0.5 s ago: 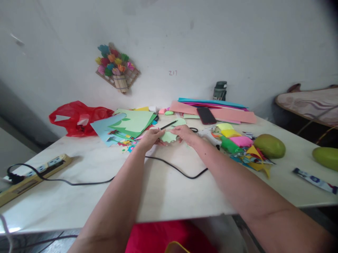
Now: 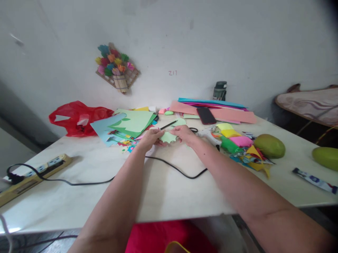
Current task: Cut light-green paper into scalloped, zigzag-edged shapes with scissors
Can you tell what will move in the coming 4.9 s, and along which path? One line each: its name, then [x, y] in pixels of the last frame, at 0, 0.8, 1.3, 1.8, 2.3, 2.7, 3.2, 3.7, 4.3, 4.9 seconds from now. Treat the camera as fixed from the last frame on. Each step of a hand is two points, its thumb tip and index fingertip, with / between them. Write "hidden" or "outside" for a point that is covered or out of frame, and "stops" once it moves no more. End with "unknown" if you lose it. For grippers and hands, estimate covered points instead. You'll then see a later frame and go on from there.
light-green scalloped paper cutout: [168, 137] [170, 139] [169, 136] [166, 129] [168, 132] [169, 132] [167, 126] [168, 126] [167, 126] [165, 123]
black-handled scissors: [193, 130] [193, 130] [193, 130] [193, 130] [193, 130] [193, 130] [193, 130] [193, 130] [193, 130] [185, 131]
left hand: [167, 131]/[164, 136] [168, 133]/[165, 137] [166, 130]/[163, 135] [163, 124]/[160, 127] [168, 132]/[163, 134] [169, 132]/[165, 135] [168, 131]/[166, 133] [167, 133]/[164, 137] [167, 131]/[164, 134] [164, 127]/[164, 127]
right hand: [169, 132]/[171, 134] [168, 132]/[173, 137] [169, 130]/[174, 135] [168, 129]/[171, 133] [170, 128]/[173, 132] [170, 124]/[177, 130] [174, 120]/[176, 128] [171, 127]/[174, 130] [170, 126]/[173, 131] [188, 128]/[187, 127]

